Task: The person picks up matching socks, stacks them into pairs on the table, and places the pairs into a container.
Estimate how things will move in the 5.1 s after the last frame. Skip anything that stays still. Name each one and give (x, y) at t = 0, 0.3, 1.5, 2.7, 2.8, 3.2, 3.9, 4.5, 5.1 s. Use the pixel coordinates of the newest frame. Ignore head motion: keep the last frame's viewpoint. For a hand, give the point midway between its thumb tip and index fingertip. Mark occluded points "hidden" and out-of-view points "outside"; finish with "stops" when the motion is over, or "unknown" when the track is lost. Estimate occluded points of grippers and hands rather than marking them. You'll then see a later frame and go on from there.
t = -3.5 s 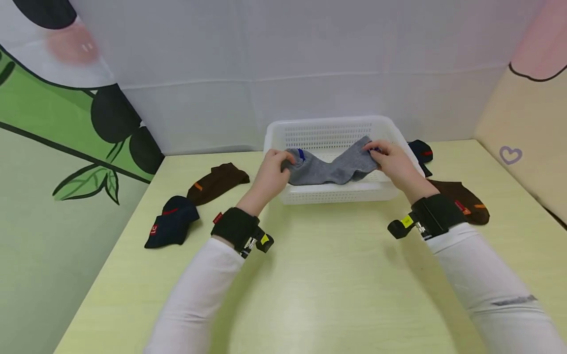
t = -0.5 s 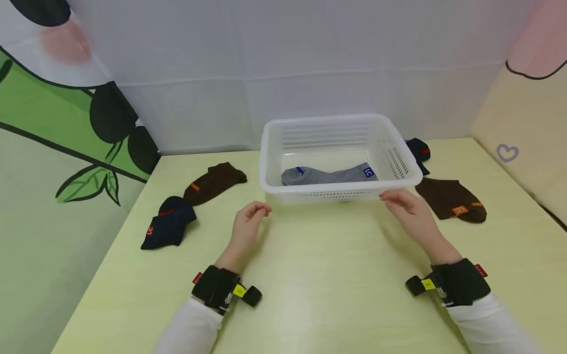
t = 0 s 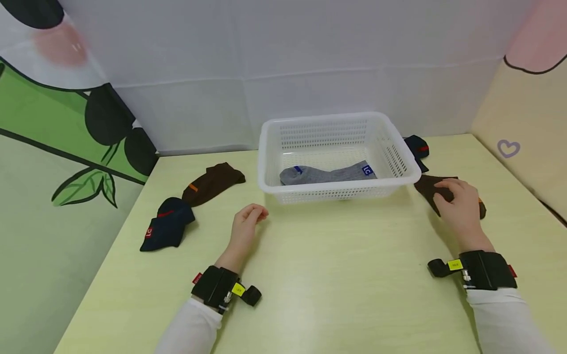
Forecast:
brown sock with orange stripe: (439, 191) (441, 191) (421, 214) (356, 227) (352, 228) (341, 224) (336, 224) (337, 223) (329, 222)
left hand: (257, 209) (258, 209) (258, 210) (281, 216) (287, 216) (299, 213) (311, 226) stops
right hand: (426, 189) (427, 194) (412, 223) (351, 236) (348, 234) (337, 230) (334, 221) (344, 207) (325, 224)

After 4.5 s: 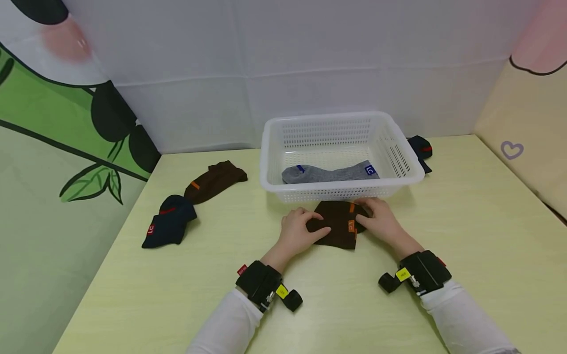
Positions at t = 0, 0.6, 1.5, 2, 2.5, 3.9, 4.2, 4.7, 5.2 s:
brown sock with orange stripe: (338, 223) (330, 222) (330, 216) (330, 222) (331, 224) (331, 226) (328, 226) (315, 236) (311, 239)
left hand: (317, 224) (316, 226) (289, 214) (276, 207) (277, 209) (302, 219) (302, 218) (303, 217) (305, 221)
right hand: (346, 207) (326, 225) (350, 205) (360, 202) (369, 205) (343, 212) (333, 211) (315, 226) (316, 224)

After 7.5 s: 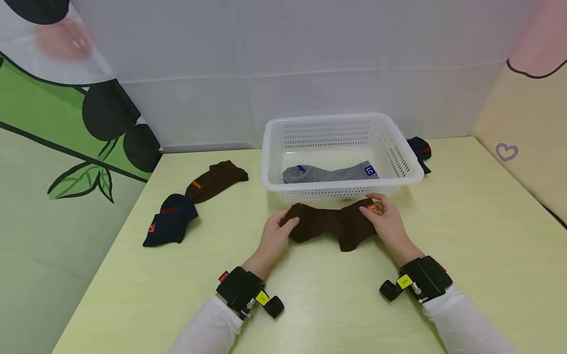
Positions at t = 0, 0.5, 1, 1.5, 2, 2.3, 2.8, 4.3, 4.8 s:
brown sock with orange stripe: (217, 181) (217, 181) (217, 181) (217, 181) (217, 181) (217, 181) (217, 181) (219, 179) (231, 187)
left hand: (292, 215) (276, 207) (280, 214) (278, 210) (292, 224) (292, 225) (264, 205) (237, 183) (250, 197)
right hand: (355, 201) (366, 201) (366, 205) (366, 207) (362, 212) (365, 209) stops

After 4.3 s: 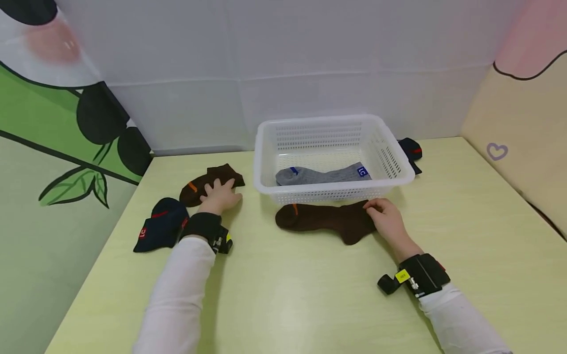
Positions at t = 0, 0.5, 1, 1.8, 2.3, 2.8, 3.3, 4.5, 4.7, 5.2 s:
brown sock with orange stripe: (211, 182) (223, 190) (227, 206) (235, 236) (248, 251) (282, 260) (297, 267) (289, 278) (287, 279) (301, 271)
left hand: (229, 186) (242, 200) (246, 222) (254, 268) (267, 281) (289, 287) (287, 276) (263, 274) stops
right hand: (359, 207) (359, 206) (359, 206) (359, 207) (362, 204) (308, 245) (298, 259) (298, 268) (297, 273) (310, 235)

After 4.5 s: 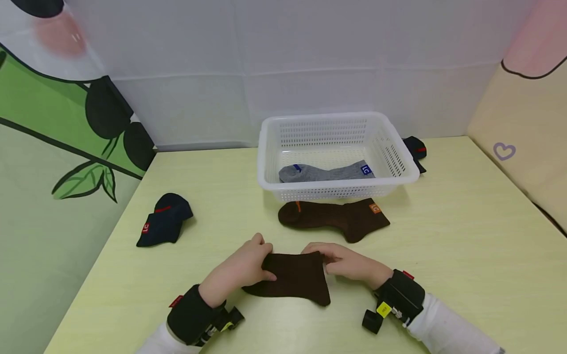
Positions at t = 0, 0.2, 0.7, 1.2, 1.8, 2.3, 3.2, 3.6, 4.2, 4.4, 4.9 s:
brown sock with orange stripe: (291, 274) (290, 276) (303, 268) (312, 268) (329, 268) (339, 265) (341, 261) (341, 261) (340, 262) (339, 260) (338, 237)
left hand: (265, 270) (265, 270) (265, 270) (267, 268) (271, 265) (273, 260) (278, 246) (280, 253) (279, 254) (283, 250) (277, 231)
right hand: (300, 264) (299, 269) (312, 232) (328, 233) (352, 236) (366, 236) (372, 234) (377, 239) (377, 249) (379, 246) (377, 216)

